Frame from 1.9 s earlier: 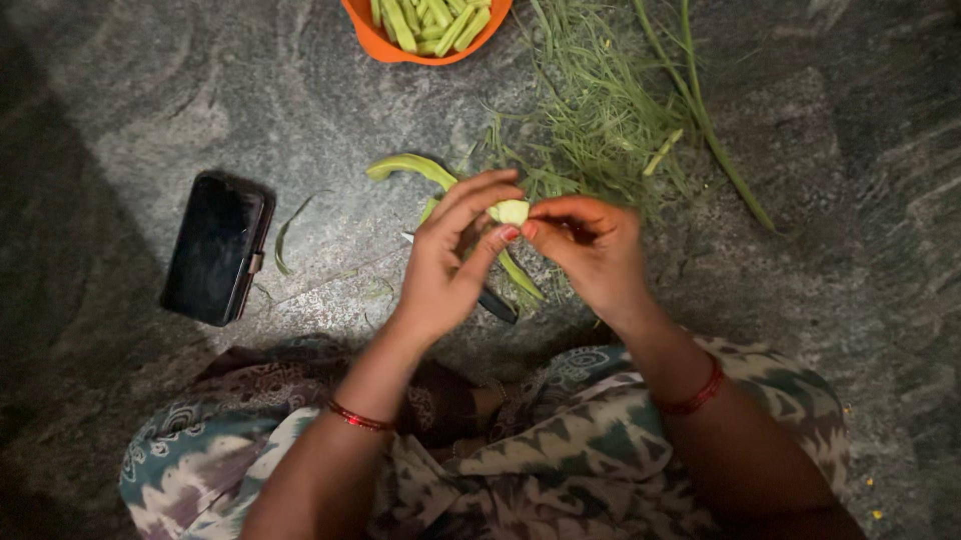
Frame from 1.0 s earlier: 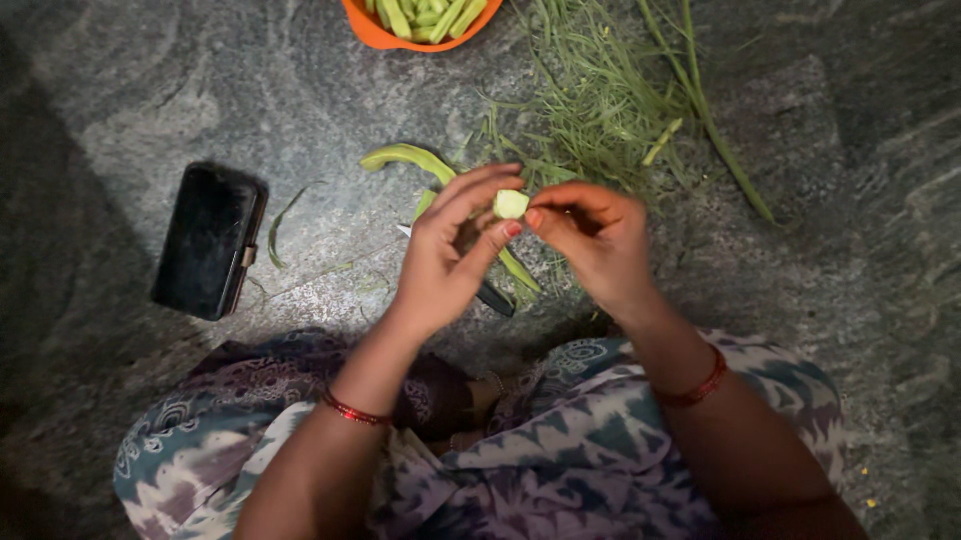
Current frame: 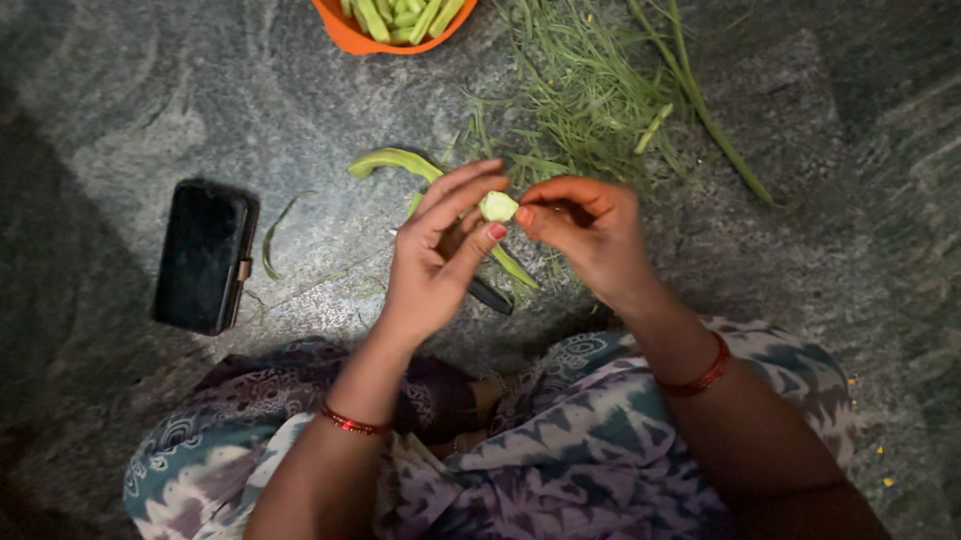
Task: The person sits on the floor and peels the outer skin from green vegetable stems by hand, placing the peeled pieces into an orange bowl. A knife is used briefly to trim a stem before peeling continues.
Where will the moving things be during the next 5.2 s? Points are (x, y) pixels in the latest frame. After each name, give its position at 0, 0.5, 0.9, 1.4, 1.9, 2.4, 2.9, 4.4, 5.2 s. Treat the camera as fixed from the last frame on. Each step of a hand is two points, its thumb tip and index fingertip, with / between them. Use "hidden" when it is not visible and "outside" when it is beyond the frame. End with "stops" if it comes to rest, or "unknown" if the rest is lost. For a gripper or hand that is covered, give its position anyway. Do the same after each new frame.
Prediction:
short pale green stem piece: (499, 207) (493, 209) (498, 206) (520, 225) (488, 206) (508, 228) (484, 204) (507, 228) (485, 216)
left hand: (500, 226)/(505, 178) (463, 196)/(501, 176) (482, 214)/(501, 181) (512, 237)/(528, 202) (475, 212)/(497, 179) (511, 252)/(523, 209) (446, 198)/(476, 166) (518, 261)/(508, 205) (455, 198)/(494, 190)
right hand: (526, 218)/(525, 203) (547, 238)/(541, 233) (532, 226)/(530, 217) (543, 229)/(543, 220) (542, 237)/(538, 248) (533, 235)/(529, 226) (569, 284)/(563, 289) (552, 223)/(545, 214) (510, 240)/(514, 228)

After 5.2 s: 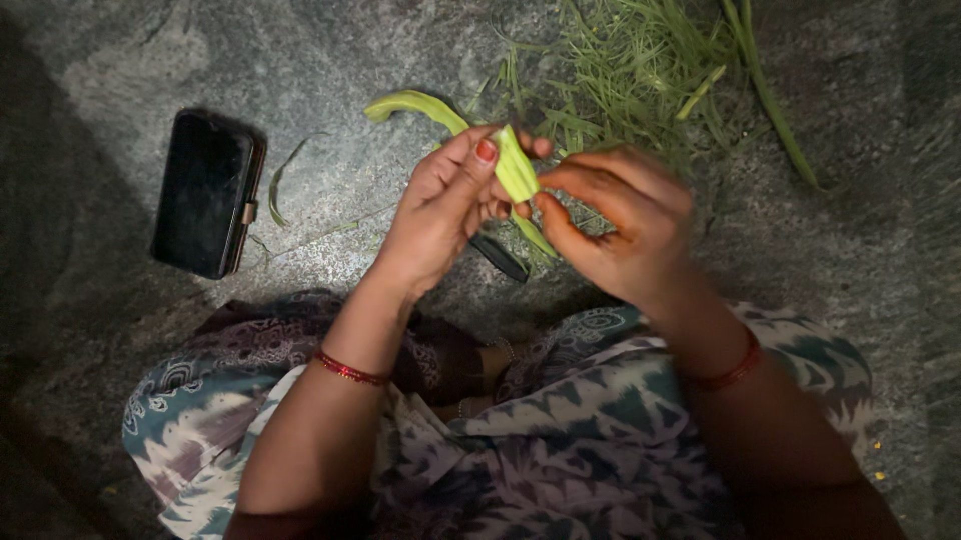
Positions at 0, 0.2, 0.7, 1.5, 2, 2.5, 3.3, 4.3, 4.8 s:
short pale green stem piece: (514, 165) (509, 167) (518, 208) (530, 172) (485, 120) outside hidden hidden hidden
thick green stem piece: (438, 160) (438, 160) (438, 160) (438, 160) hidden hidden (523, 126) (498, 132) (519, 140)
left hand: (486, 140)/(528, 135) (480, 142)/(525, 152) (498, 171)/(550, 195) (525, 192)/(535, 153) (477, 111)/(492, 98) (453, 99)/(433, 93) (526, 153)/(521, 104) (503, 149)/(504, 103) (507, 162)/(517, 126)
right hand: (542, 193)/(549, 179) (537, 196)/(542, 187) (626, 140)/(619, 134) (558, 178)/(558, 163) (579, 186)/(565, 183) (542, 210)/(538, 181) (548, 132)/(545, 123) (538, 128)/(532, 115) (549, 139)/(543, 125)

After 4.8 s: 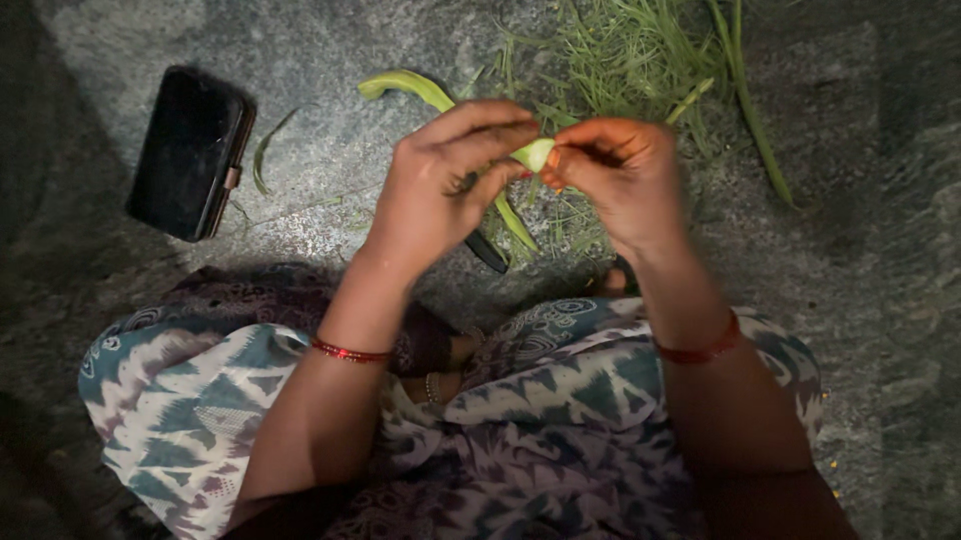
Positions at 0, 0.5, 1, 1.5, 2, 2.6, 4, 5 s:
thick green stem piece: (533, 153) (504, 123) (529, 139) (515, 126) (529, 139) (534, 142) (558, 148) (540, 152)
left hand: (517, 173)/(531, 138) (487, 130)/(507, 96) (527, 166)/(533, 113) (508, 133)/(526, 98) (522, 164)/(536, 109) (554, 170)/(560, 109) (538, 161)/(568, 119) (537, 175)/(549, 129)
right hand: (558, 154)/(554, 139) (604, 194)/(598, 194) (557, 148)/(559, 137) (600, 176)/(596, 183) (558, 148)/(563, 133) (571, 150)/(566, 146) (566, 157)/(564, 145) (563, 158)/(562, 148)

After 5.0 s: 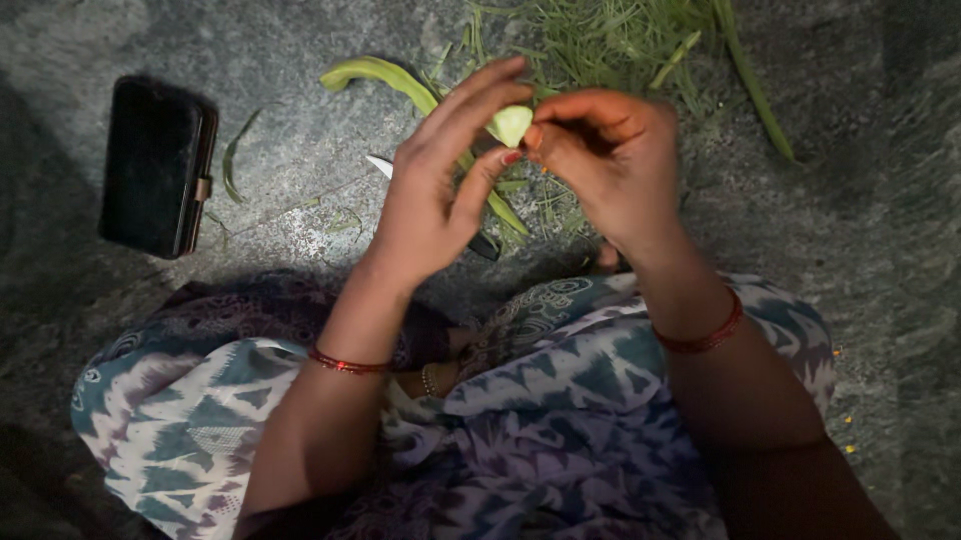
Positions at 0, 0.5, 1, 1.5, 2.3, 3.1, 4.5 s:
thick green stem piece: (510, 125) (477, 107) (502, 120) (511, 124) (485, 120) (505, 123) (503, 139)
left hand: (511, 150)/(519, 98) (461, 104)/(491, 66) (499, 143)/(508, 100) (505, 141)/(516, 91) (473, 115)/(501, 75) (503, 142)/(502, 101) (466, 110)/(485, 91)
right hand: (538, 128)/(536, 117) (551, 155)/(544, 161) (531, 127)/(529, 121) (549, 124)/(538, 117) (550, 146)/(541, 149) (544, 124)/(534, 123) (542, 136)/(534, 138)

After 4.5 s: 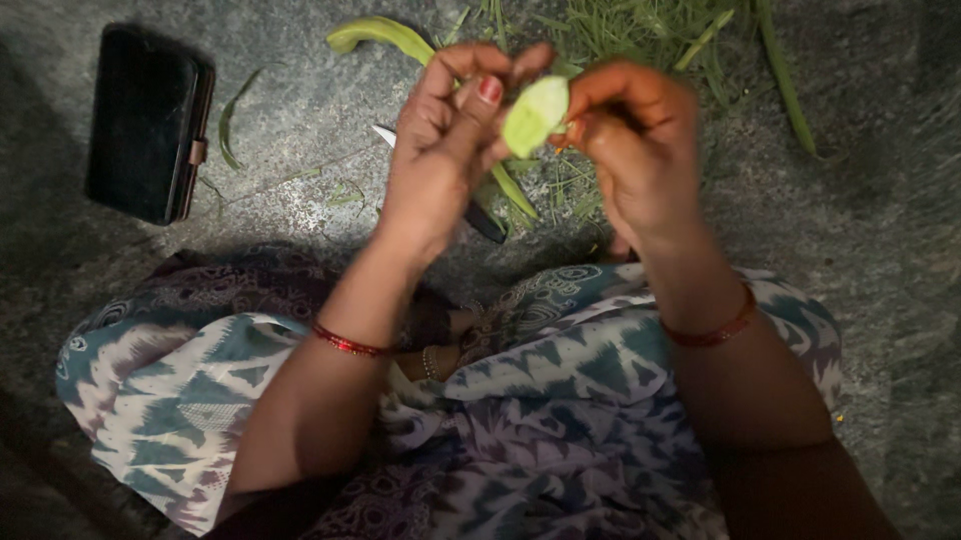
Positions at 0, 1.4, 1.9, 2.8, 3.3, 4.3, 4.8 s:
thick green stem piece: (535, 116) (525, 86) (533, 90) (539, 106) (515, 96) (521, 117) (504, 101)
left hand: (498, 81)/(519, 62) (526, 117)/(523, 63) (522, 115)/(533, 71) (514, 115)/(541, 76) (481, 80)/(520, 38) (502, 101)/(533, 65) (479, 83)/(507, 61)
right hand: (576, 115)/(567, 116) (556, 109)/(562, 95) (571, 111)/(562, 100) (567, 102)/(559, 97) (582, 176)/(573, 177) (572, 136)/(561, 129) (539, 141)/(543, 118)

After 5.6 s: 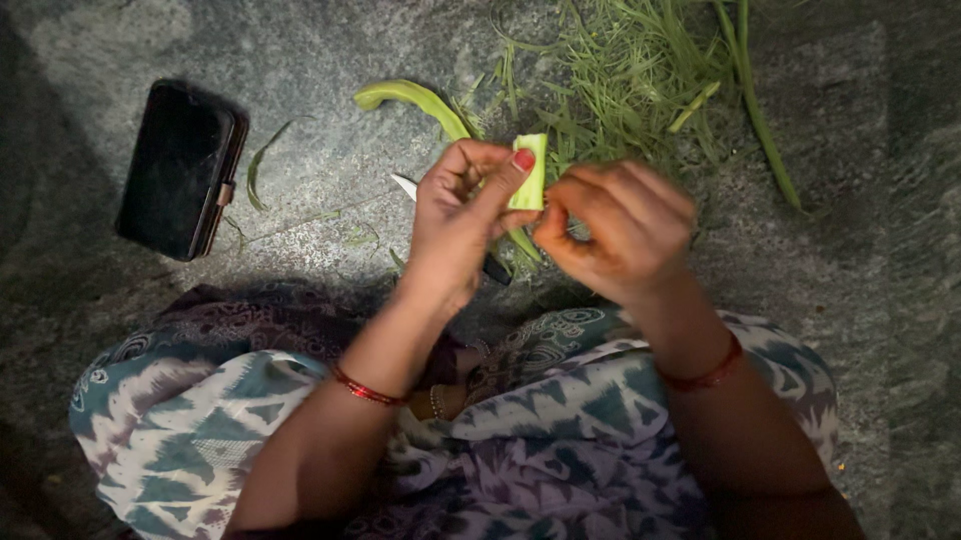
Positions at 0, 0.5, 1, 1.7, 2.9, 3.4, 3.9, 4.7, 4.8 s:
slender green stem piece: (440, 165) (440, 165) (440, 165) (440, 165) (440, 165) (440, 165) (467, 150) (524, 164) (531, 168)
left hand: (523, 163)/(518, 162) (510, 164)/(539, 134) (493, 150)/(505, 120) (512, 166)/(539, 140) (509, 182)/(492, 146) (457, 99)/(405, 51) (486, 193)/(469, 169) (539, 238)/(558, 205) (539, 232)/(560, 199)
right hand: (552, 191)/(561, 192) (659, 125)/(647, 107) (537, 197)/(545, 179) (614, 150)/(619, 147) (530, 202)/(555, 182) (520, 266)/(520, 229) (521, 209)/(525, 176) (562, 198)/(553, 187) (560, 192)/(555, 185)

